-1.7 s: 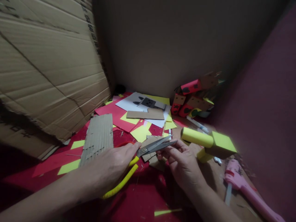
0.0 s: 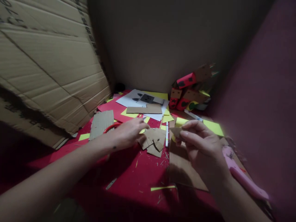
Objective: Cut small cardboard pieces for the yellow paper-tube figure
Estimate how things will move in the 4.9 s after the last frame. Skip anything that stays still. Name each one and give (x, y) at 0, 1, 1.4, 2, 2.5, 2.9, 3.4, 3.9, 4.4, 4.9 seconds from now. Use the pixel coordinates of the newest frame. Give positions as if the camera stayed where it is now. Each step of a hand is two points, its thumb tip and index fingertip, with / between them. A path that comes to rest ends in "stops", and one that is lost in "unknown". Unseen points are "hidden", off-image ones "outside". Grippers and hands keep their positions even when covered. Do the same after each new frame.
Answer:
red and yellow handled scissors: (112, 127) (127, 127) stops
small brown cardboard piece: (176, 132) (170, 141) (166, 135) (155, 132) (156, 136) (158, 135) stops
left hand: (144, 135)/(147, 131) (168, 147)/(170, 135) (169, 131)/(170, 129) (154, 127)/(151, 127) (157, 131)/(152, 133) (163, 145)/(162, 127) (161, 142)/(165, 132) (163, 136)/(161, 134) (159, 135)/(160, 134) (162, 133)/(163, 132)
right hand: (180, 133)/(184, 128) (179, 142)/(173, 143) (166, 139)/(164, 141) (161, 135)/(159, 127) (159, 139)/(156, 127) (159, 138)/(158, 128) (162, 135)/(161, 130) (161, 135)/(163, 126) (163, 135)/(161, 135) (162, 136)/(164, 136)

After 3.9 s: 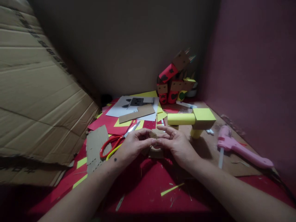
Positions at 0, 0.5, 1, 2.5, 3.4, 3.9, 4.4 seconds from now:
left hand: (158, 139)/(156, 136) (154, 138)/(154, 137) (156, 136)/(157, 134) (154, 140)/(157, 139) (158, 142)/(159, 138) (150, 131)/(152, 132) (154, 136)/(155, 135)
right hand: (155, 138)/(157, 127) (157, 138)/(155, 138) (156, 139)/(159, 138) (156, 146)/(156, 145) (154, 147)/(158, 143) (155, 142)/(160, 139) (153, 146)/(159, 141)

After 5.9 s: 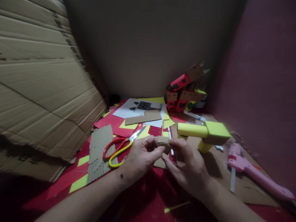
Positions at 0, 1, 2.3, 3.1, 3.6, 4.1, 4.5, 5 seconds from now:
small brown cardboard piece: (163, 146) (168, 146) (164, 149) (164, 147) (164, 146) (165, 146) (167, 148) (169, 148)
left hand: (167, 148)/(167, 150) (168, 150)/(164, 155) (161, 145)/(155, 152) (165, 147)/(164, 151) (168, 152)/(169, 153) (167, 150)/(165, 151) (167, 147)/(159, 153) (162, 137)/(155, 145)
right hand: (167, 155)/(168, 142) (170, 149)/(171, 150) (164, 154)/(167, 150) (165, 158)/(167, 152) (166, 155)/(169, 153) (166, 152)/(169, 152) (164, 152)/(162, 149) (170, 149)/(168, 146)

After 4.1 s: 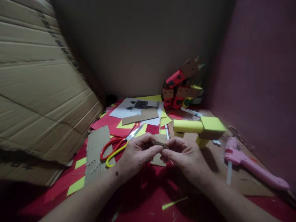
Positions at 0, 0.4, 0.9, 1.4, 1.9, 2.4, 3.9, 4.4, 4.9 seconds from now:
small brown cardboard piece: (160, 144) (162, 146) (164, 146) (160, 146) (163, 153) (160, 139) (164, 143) (164, 145) (165, 150)
small brown cardboard piece: hidden hidden (153, 147) (152, 144) (156, 147) (156, 141) (155, 141) stops
left hand: (162, 148)/(160, 149) (163, 145)/(154, 152) (157, 135)/(150, 144) (159, 136)/(152, 147) (161, 156)/(159, 160) (159, 146)/(157, 147) (161, 148)/(159, 150) (160, 146)/(158, 149) (155, 139)/(157, 148)
right hand: (161, 151)/(164, 150) (159, 150)/(157, 147) (165, 147)/(164, 144) (160, 153)/(159, 148) (164, 143)/(162, 148) (164, 148)/(162, 138) (163, 147)/(165, 142) (163, 148)/(163, 141) (165, 146)/(162, 146)

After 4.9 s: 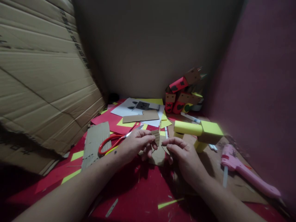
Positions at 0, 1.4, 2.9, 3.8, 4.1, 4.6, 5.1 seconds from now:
small brown cardboard piece: (165, 149) (161, 140) (224, 119) (222, 129) (219, 130) (216, 120) (207, 122)
small brown cardboard piece: (156, 137) (144, 142) (172, 130) (183, 113) (179, 115) (193, 117) (195, 123)
yellow paper-tube figure: (199, 131) (199, 131) (199, 131) (192, 132) (190, 132) (198, 135) (198, 135)
left hand: (157, 137)/(158, 146) (154, 132)/(154, 131) (177, 136)/(174, 140) (184, 116)/(184, 117) (181, 117)/(181, 116) (198, 118)/(195, 121) (198, 124)/(196, 126)
right hand: (165, 145)/(163, 144) (161, 145)/(165, 153) (228, 115)/(229, 117) (222, 130)/(216, 131) (220, 132)/(214, 134) (222, 119)/(215, 119) (211, 122)/(208, 122)

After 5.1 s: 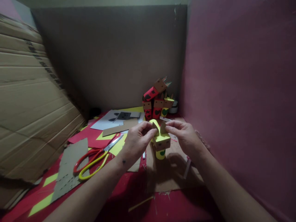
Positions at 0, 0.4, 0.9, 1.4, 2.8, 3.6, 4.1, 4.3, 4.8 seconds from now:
red and yellow handled scissors: (99, 157) (99, 157) (99, 157) (99, 157) (99, 157) (99, 157) (99, 157) (99, 157) (112, 156)
small brown cardboard piece: (163, 127) (163, 127) (163, 128) (163, 128) (163, 129) (127, 152) (121, 147) (118, 149) (119, 151)
small brown cardboard piece: (155, 129) (156, 128) (156, 129) (157, 128) (155, 128) (128, 142) (120, 146) hidden hidden
left hand: (157, 130)/(157, 131) (158, 130)/(157, 133) (158, 130)/(157, 133) (158, 131)/(159, 133) (156, 129)/(156, 135) (129, 145)/(131, 145) (121, 146)/(122, 148) (120, 145)/(119, 148) (95, 162)/(99, 157)
right hand: (165, 126)/(164, 127) (166, 126)/(165, 127) (166, 127)/(164, 128) (165, 129)/(164, 130) (163, 131)/(163, 131) (126, 156)/(130, 159) (118, 150)/(125, 148) (117, 150)/(123, 149) (117, 152)/(123, 150)

